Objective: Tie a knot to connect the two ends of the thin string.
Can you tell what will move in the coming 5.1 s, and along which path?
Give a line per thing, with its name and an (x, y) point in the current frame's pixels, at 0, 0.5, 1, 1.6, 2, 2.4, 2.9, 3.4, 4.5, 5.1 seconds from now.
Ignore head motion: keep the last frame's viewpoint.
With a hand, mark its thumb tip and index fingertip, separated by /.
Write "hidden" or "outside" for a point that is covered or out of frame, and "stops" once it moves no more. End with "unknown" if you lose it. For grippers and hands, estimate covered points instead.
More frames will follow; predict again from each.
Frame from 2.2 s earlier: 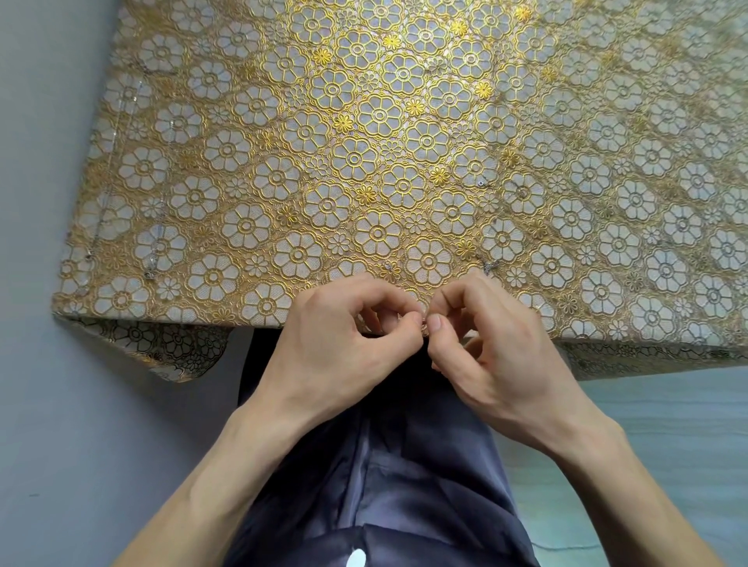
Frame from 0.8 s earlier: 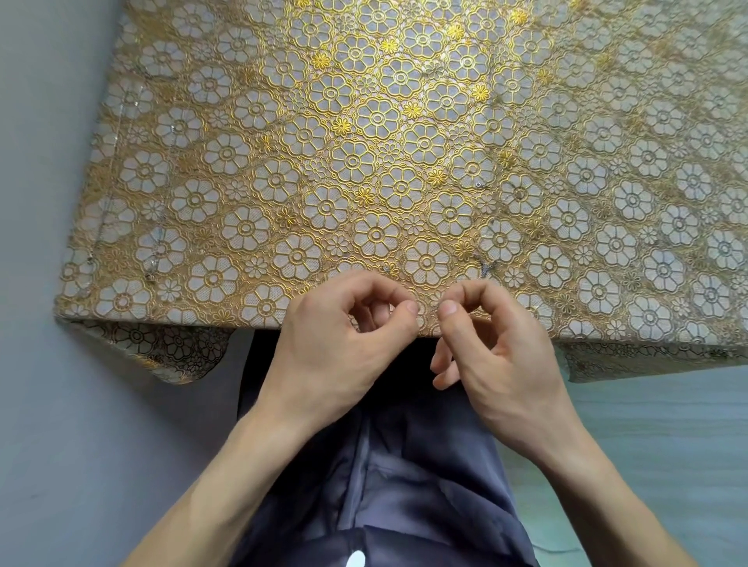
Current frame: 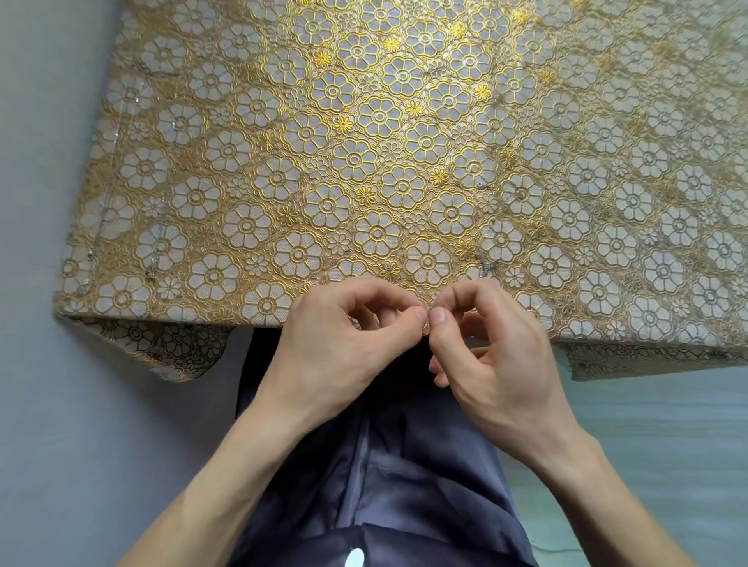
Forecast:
left hand: (429, 313)/(424, 307) (428, 314)/(420, 317) (422, 317)/(421, 319) (421, 317)/(420, 318) (425, 319)/(421, 320) (422, 309)/(416, 309) (428, 318)/(433, 310) (429, 312)/(423, 312) (410, 312)/(408, 322) (427, 314)/(425, 317)

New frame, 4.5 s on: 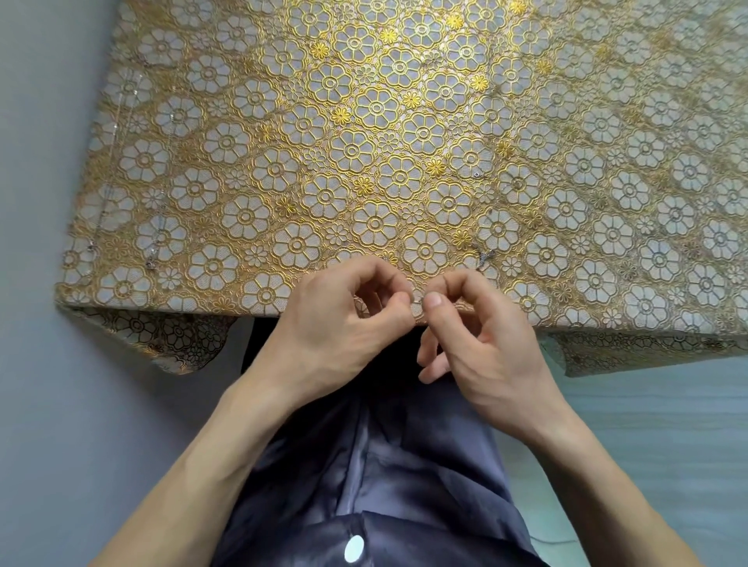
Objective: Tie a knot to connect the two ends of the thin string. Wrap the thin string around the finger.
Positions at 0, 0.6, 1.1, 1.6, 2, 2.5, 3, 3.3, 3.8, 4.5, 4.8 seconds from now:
thin silver string: (417, 298) (425, 303) (425, 306) (422, 305) (419, 308) (424, 314) (415, 321) (415, 329) (412, 332) (416, 340) (417, 341)
left hand: (407, 300)/(405, 309) (424, 301)/(422, 304) (422, 304)/(419, 305) (418, 303)/(416, 308) (415, 297)/(410, 305) (416, 317)/(415, 317) (412, 322)/(410, 325) (411, 333)/(410, 337) (404, 343)/(402, 347) (414, 359)/(414, 362) (415, 362)/(415, 367)
right hand: (423, 293)/(426, 307) (429, 298)/(433, 304) (430, 302)/(433, 307) (426, 304)/(429, 316) (424, 307)/(424, 321) (429, 309)/(431, 322) (424, 320)/(425, 323) (418, 331)/(422, 342) (419, 341)/(424, 351) (424, 358)/(424, 361) (427, 360)/(430, 364)

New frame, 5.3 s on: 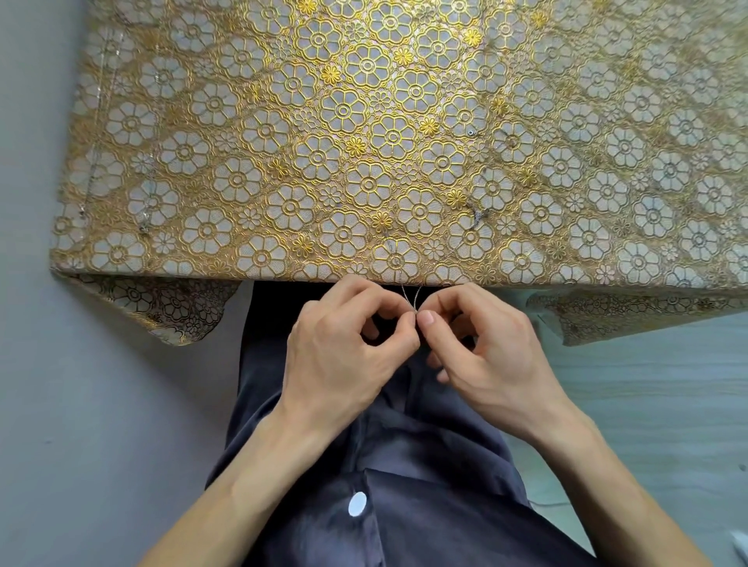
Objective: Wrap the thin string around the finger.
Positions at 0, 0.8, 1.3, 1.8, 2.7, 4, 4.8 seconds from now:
thin silver string: (413, 298) (414, 299) (412, 297) (413, 299) (413, 299) (408, 296) (416, 277)
left hand: (414, 312)/(411, 315) (410, 316)/(410, 316) (410, 314)/(407, 317) (412, 316)/(410, 319) (413, 317)/(415, 313) (417, 312)/(417, 312) (407, 274)/(408, 286)
right hand: (421, 312)/(424, 318) (423, 316)/(424, 328) (419, 312)/(419, 324) (420, 312)/(422, 326) (421, 312)/(425, 315) (423, 310)/(424, 307) (430, 271)/(426, 275)

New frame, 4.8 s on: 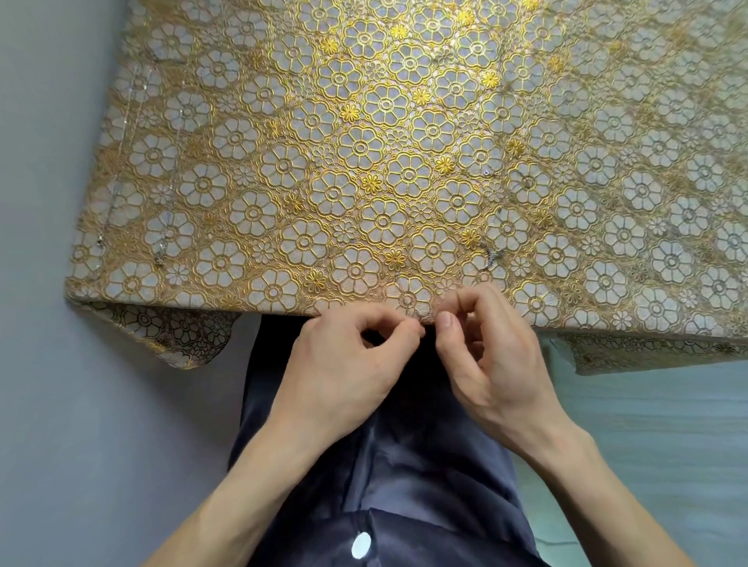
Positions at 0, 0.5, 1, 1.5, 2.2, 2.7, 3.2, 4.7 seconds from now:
thin silver string: (429, 320) (435, 294) (387, 250) (401, 298) (408, 308) (408, 309) (408, 308) (407, 303)
left hand: (420, 317)/(420, 328) (404, 289)/(399, 289) (360, 225)/(357, 215) (396, 302)/(394, 299) (402, 310)/(403, 314) (400, 313)/(401, 314) (401, 309)/(401, 307) (393, 299)/(397, 300)
right hand: (443, 314)/(439, 317) (451, 289)/(452, 296) (405, 275)/(414, 276) (417, 294)/(418, 297) (419, 302)/(421, 300) (417, 304)/(422, 305) (417, 305)/(419, 307) (411, 297)/(412, 320)

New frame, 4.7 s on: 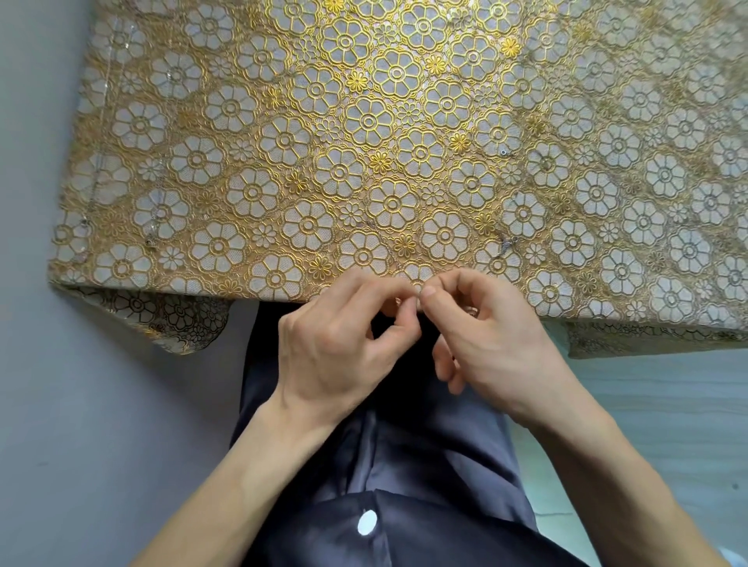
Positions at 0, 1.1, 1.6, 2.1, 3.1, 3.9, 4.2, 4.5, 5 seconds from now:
thin silver string: (418, 292) (426, 303) (417, 302) (418, 303) (409, 304) (414, 302) stops
left hand: (404, 288)/(408, 289) (415, 300)/(414, 299) (404, 297)/(407, 296) (410, 302)/(409, 291) (401, 301)/(405, 300) stops
right hand: (423, 286)/(423, 310) (428, 298)/(430, 318) (422, 296)/(424, 316) (422, 297)/(428, 318) (418, 303)/(424, 312) stops

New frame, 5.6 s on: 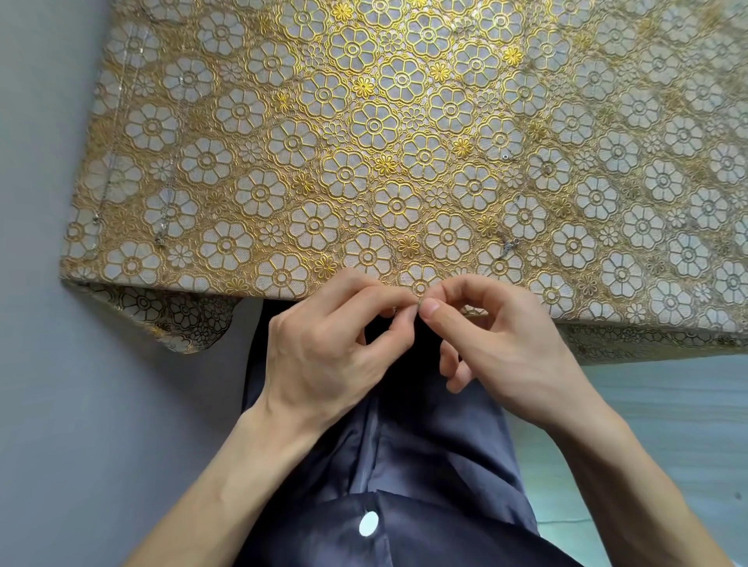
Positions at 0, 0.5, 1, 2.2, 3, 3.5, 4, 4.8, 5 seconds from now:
thin silver string: (418, 304) (418, 305) (417, 305) (413, 305) (409, 307) (413, 314) (412, 312) (413, 284) (417, 271)
left hand: (403, 296)/(404, 294) (401, 296)/(404, 295) (402, 306)/(403, 300) (401, 293)/(402, 299) (390, 300)/(391, 296) (403, 311)/(405, 307) (399, 309)/(399, 307) (407, 280)/(406, 276) (415, 272)/(409, 267)
right hand: (420, 303)/(423, 315) (418, 304)/(421, 318) (417, 303)/(420, 316) (416, 306)/(422, 313) (420, 306)/(425, 319) (415, 317)/(421, 326) (415, 314)/(422, 321) (416, 278)/(415, 293) (416, 269)/(417, 282)

